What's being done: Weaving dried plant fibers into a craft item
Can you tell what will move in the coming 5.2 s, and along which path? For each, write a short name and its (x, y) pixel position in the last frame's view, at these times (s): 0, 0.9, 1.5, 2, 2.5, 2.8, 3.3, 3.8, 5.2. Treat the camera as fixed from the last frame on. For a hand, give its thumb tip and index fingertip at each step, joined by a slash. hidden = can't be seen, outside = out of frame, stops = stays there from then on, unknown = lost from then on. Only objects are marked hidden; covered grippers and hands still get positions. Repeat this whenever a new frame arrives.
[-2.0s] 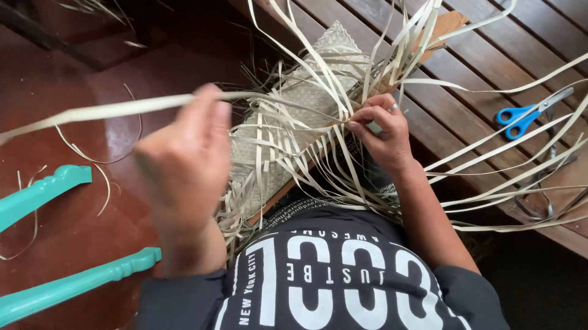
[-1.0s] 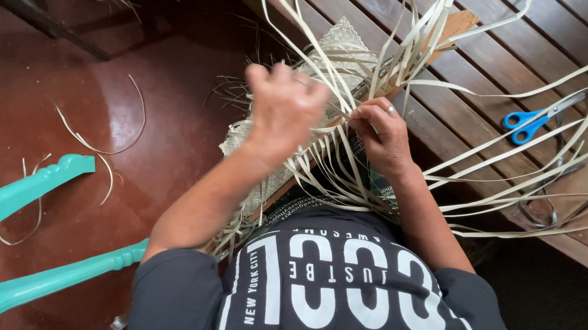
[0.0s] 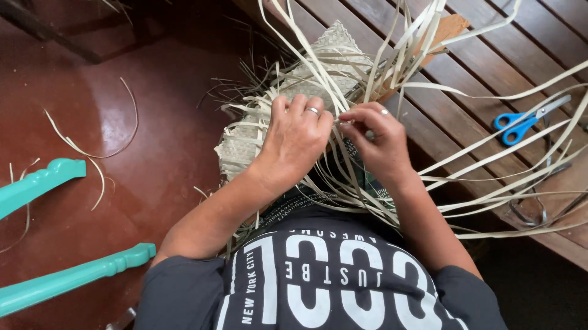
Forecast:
woven fiber mat with loose strands: (299, 119) (277, 124) (275, 97) (286, 85) (300, 96) (302, 107) (308, 104) (315, 100) (303, 108)
left hand: (326, 117)/(320, 124) (156, 79)/(157, 49) (231, 95)/(276, 79) (309, 99)/(309, 106) (346, 112)/(346, 109) (351, 109)/(355, 106) (355, 115)/(343, 116) (355, 118)/(337, 122) (341, 127)/(330, 130)
right hand: (339, 124)/(340, 115) (329, 124)/(327, 119) (430, 134)/(439, 130) (420, 129)/(431, 121) (430, 138)/(438, 129) (442, 129)/(444, 126) (359, 103)/(367, 104) (387, 100)/(387, 103) (342, 102)/(352, 106)

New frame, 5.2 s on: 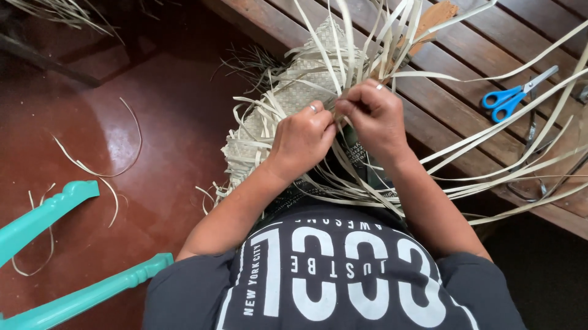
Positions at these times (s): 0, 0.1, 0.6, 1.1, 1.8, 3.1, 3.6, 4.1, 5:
woven fiber mat with loose strands: (296, 112) (293, 113) (294, 114) (278, 129) (286, 115) (287, 116) stops
left hand: (335, 126)/(325, 129) (336, 124)/(327, 126) (324, 120)/(319, 130) (313, 119)/(309, 119) (333, 126)/(327, 127) (334, 137)/(333, 138) (310, 117)/(316, 125) (331, 122)/(329, 125) (334, 128)/(332, 127)
right hand: (332, 102)/(342, 105) (341, 93)/(349, 96) (341, 147)/(338, 135) (340, 134)/(336, 124) (365, 105)/(366, 107) (336, 167)/(341, 164) (338, 143)/(342, 142) (346, 137)/(346, 132) (354, 93)/(357, 92)

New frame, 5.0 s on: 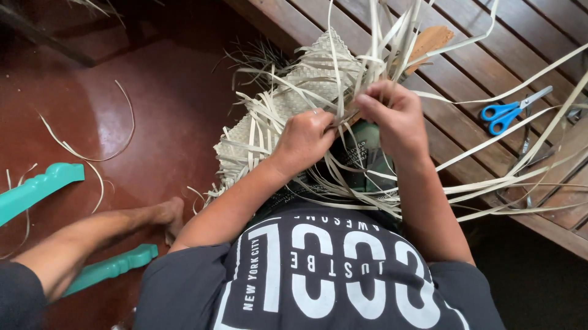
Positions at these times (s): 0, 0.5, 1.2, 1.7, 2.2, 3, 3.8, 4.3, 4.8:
woven fiber mat with loose strands: (292, 117) (294, 115) (291, 118) (294, 118) (297, 113) (300, 116) (302, 112) (301, 113) (305, 116)
left hand: (334, 131)/(332, 131) (340, 125)/(330, 129) (341, 128)/(330, 125) (340, 127)/(331, 128) (348, 129)/(331, 129) (345, 122)/(342, 118) (348, 120)/(343, 120) (358, 113)/(346, 120) outside
right hand: (358, 99)/(360, 98) (373, 142)/(386, 138) (411, 107)/(426, 107) (368, 105)/(371, 103) (370, 155)/(377, 154) (379, 116)/(384, 109) (362, 153)/(365, 140) (376, 160)/(368, 124) (396, 195)/(391, 159)

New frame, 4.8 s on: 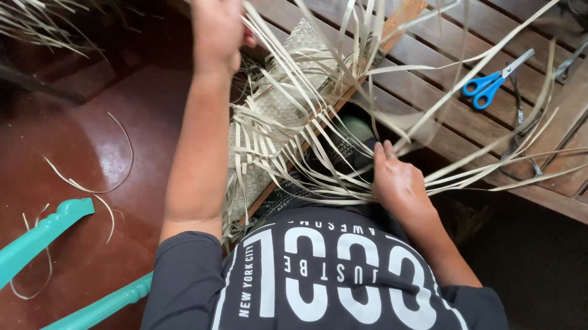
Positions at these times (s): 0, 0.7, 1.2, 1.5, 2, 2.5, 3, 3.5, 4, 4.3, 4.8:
left hand: outside/(236, 3) (292, 100)/(311, 103) (305, 128)/(318, 137) (337, 146)/(338, 154) (313, 140)/(327, 133) (228, 101)/(223, 81) (318, 110)/(323, 105) (303, 114)/(312, 104) (309, 114)/(316, 121) (314, 103)/(309, 114) (270, 96)/(271, 97)
right hand: (391, 178)/(381, 143) (411, 99)/(423, 78) (334, 102)/(328, 94) (330, 99)/(331, 100) (333, 111)/(334, 106) (325, 110)/(326, 107) (332, 105)/(334, 104) (286, 41)/(302, 50) (324, 86)/(316, 81) (329, 109)/(324, 104) (327, 109)/(329, 108)

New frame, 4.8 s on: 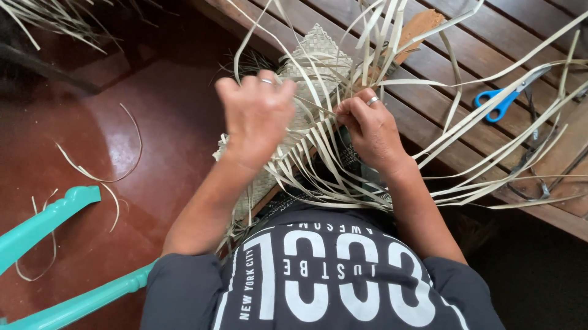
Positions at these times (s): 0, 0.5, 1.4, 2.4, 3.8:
left hand: (282, 98)/(284, 100) (284, 103)/(290, 89) (314, 129)/(310, 124) (321, 127)/(325, 125) (326, 121)/(320, 126)
right hand: (338, 114)/(340, 113) (335, 123)/(332, 119) (337, 124)/(330, 131) (334, 117)/(342, 118) (357, 113)/(360, 109)

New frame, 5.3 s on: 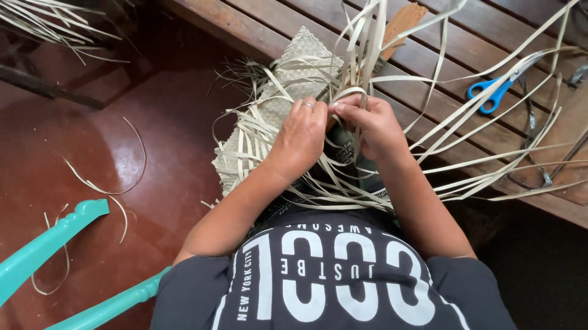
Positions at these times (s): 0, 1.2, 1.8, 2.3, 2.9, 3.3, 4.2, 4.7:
left hand: (323, 118)/(323, 118) (331, 114)/(330, 114) (339, 105)/(331, 103) (340, 105)/(345, 98) (340, 109)/(339, 108) (342, 105)/(334, 105) unknown
right hand: (338, 108)/(338, 105) (341, 124)/(341, 125) (349, 108)/(351, 99) (339, 97)/(350, 97) (355, 89)/(360, 82) (365, 139)/(381, 125) (370, 149)/(361, 152) (335, 106)/(337, 99)

